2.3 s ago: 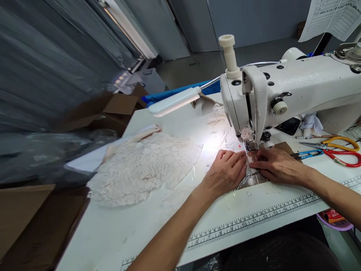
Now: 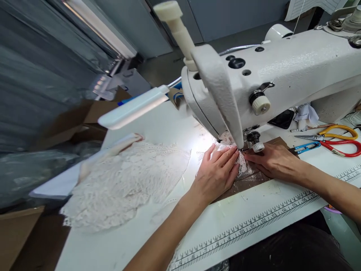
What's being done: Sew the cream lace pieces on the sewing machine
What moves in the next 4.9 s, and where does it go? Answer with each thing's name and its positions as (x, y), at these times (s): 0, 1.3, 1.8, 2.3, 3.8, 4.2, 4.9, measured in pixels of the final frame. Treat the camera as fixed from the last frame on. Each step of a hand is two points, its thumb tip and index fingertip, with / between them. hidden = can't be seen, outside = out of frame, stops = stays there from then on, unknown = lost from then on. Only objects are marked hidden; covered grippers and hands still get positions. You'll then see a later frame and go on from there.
cream lace piece: (227, 153) (226, 152) (226, 152) (226, 151) (218, 148) (217, 148) (213, 141)
left hand: (237, 163)/(242, 154) (237, 162)/(239, 155) (236, 163)/(239, 155) (236, 163)/(240, 156) (235, 163)/(240, 153) (235, 161)/(239, 151) (229, 152)/(228, 144)
right hand: (253, 160)/(248, 159) (253, 166)/(242, 164) (252, 165)/(242, 164) (252, 164)/(242, 164) (254, 163)/(243, 163) (252, 163)/(242, 162) (260, 146)/(253, 144)

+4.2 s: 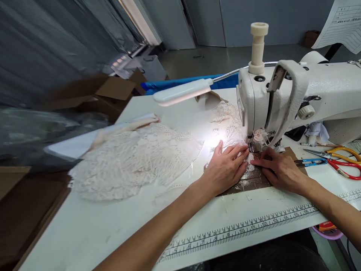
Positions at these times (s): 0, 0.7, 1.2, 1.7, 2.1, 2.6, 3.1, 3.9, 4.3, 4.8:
cream lace piece: (231, 145) (231, 138) (231, 140) (232, 139) (231, 140) (231, 141) (231, 141) (229, 140) (228, 138) (226, 135)
left hand: (247, 161)/(250, 152) (243, 150)/(243, 144) (251, 157)/(252, 158) (251, 155)/(250, 157) (250, 156)/(248, 159) (248, 161)/(251, 161) (248, 161)/(251, 161) (247, 161)/(249, 162) (246, 160)/(248, 158) (247, 157)/(248, 153)
right hand: (262, 166)/(250, 163) (273, 152)/(265, 149) (269, 156)/(259, 151) (268, 158)/(259, 154) (261, 160)/(252, 155) (262, 159)/(252, 154) (262, 163)/(250, 160) (261, 163)/(249, 159) (259, 161)/(250, 154) (263, 153)/(261, 156)

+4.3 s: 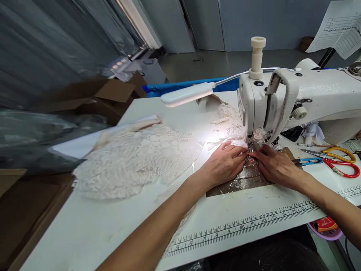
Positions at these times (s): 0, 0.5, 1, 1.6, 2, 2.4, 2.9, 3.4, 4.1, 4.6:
cream lace piece: (228, 139) (226, 136) (226, 134) (226, 133) (226, 131) (223, 131) (228, 125) (228, 127) (227, 130) (227, 130)
cream lace piece: (175, 209) (175, 209) (175, 209) (175, 209) (175, 209) (175, 209) (175, 209) (175, 209) (210, 212) (234, 196)
left hand: (245, 159)/(248, 158) (246, 156)/(247, 153) (245, 156)/(246, 152) (246, 155)/(243, 149) (246, 155)/(244, 149) (246, 156)/(243, 148) (234, 112)/(237, 116) unknown
right hand: (258, 161)/(249, 154) (261, 153)/(260, 156) (268, 148)/(264, 146) (267, 152)/(261, 152) (266, 154)/(262, 155) (266, 156)/(262, 156) (268, 156)/(261, 159) (269, 157)/(261, 158) (268, 159)/(261, 154) (268, 159)/(262, 158)

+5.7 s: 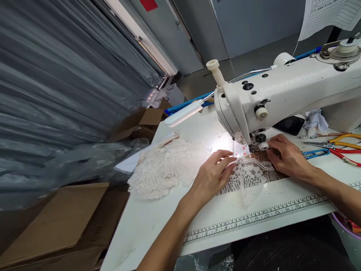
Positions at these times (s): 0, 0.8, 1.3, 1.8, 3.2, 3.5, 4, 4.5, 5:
cream lace piece: (244, 178) (245, 179) (234, 172) (235, 165) (233, 162) (234, 161) (234, 161) (233, 156) (233, 156)
left hand: (234, 164)/(237, 161) (251, 165)/(251, 163) (245, 152)/(245, 154) (248, 173)/(251, 172) (250, 171)/(253, 171) (250, 171)/(254, 172) (253, 172)/(253, 171) (248, 167)/(248, 160) (249, 168)/(250, 154)
right hand: (267, 150)/(262, 146) (256, 169)/(255, 171) (245, 171)/(248, 166) (255, 163)/(246, 161) (264, 159)/(252, 159) (264, 164)/(251, 162) (265, 168)/(253, 170) stops

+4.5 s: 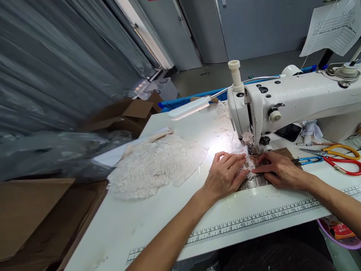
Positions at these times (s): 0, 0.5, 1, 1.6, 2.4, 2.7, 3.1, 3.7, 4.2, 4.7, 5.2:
cream lace piece: (235, 157) (234, 157) (234, 156) (235, 157) (234, 156) (234, 154) (234, 153) (232, 153) (232, 154) (232, 153) (231, 149)
left hand: (248, 169)/(249, 162) (248, 170)/(250, 157) (250, 171)/(250, 161) (251, 172)/(253, 160) (249, 167)/(249, 158) (247, 164)/(248, 156) (247, 164)/(249, 156) (247, 165)/(250, 156) (246, 164)/(250, 157) (247, 164)/(250, 159) (248, 158)/(248, 152)
right hand: (264, 171)/(251, 173) (264, 171)/(250, 172) (263, 171)/(251, 172) (263, 171)/(251, 172) (260, 171)/(248, 169) (260, 170)/(247, 167) (260, 169)/(248, 166) (259, 168)/(248, 166) (260, 168)/(248, 166) (258, 167)/(248, 165) (258, 163)/(249, 158)

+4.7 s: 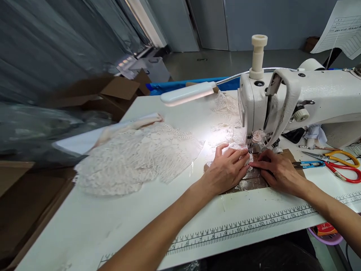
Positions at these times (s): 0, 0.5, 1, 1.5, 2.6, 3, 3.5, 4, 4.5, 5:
left hand: (248, 164)/(252, 159) (249, 157)/(249, 151) (247, 163)/(249, 162) (248, 157)/(249, 158) (249, 163)/(252, 163) (249, 163)/(251, 164) (249, 163)/(252, 162) (247, 162)/(251, 164) (246, 163)/(250, 164) (248, 167)/(249, 166)
right hand: (260, 168)/(248, 165) (259, 164)/(249, 157) (265, 160)/(261, 163) (259, 168)/(248, 161) (261, 164)/(250, 157) (262, 167)/(249, 164) (262, 158)/(252, 156) (261, 161)/(251, 158) (261, 163)/(251, 160) (260, 165)/(250, 162)

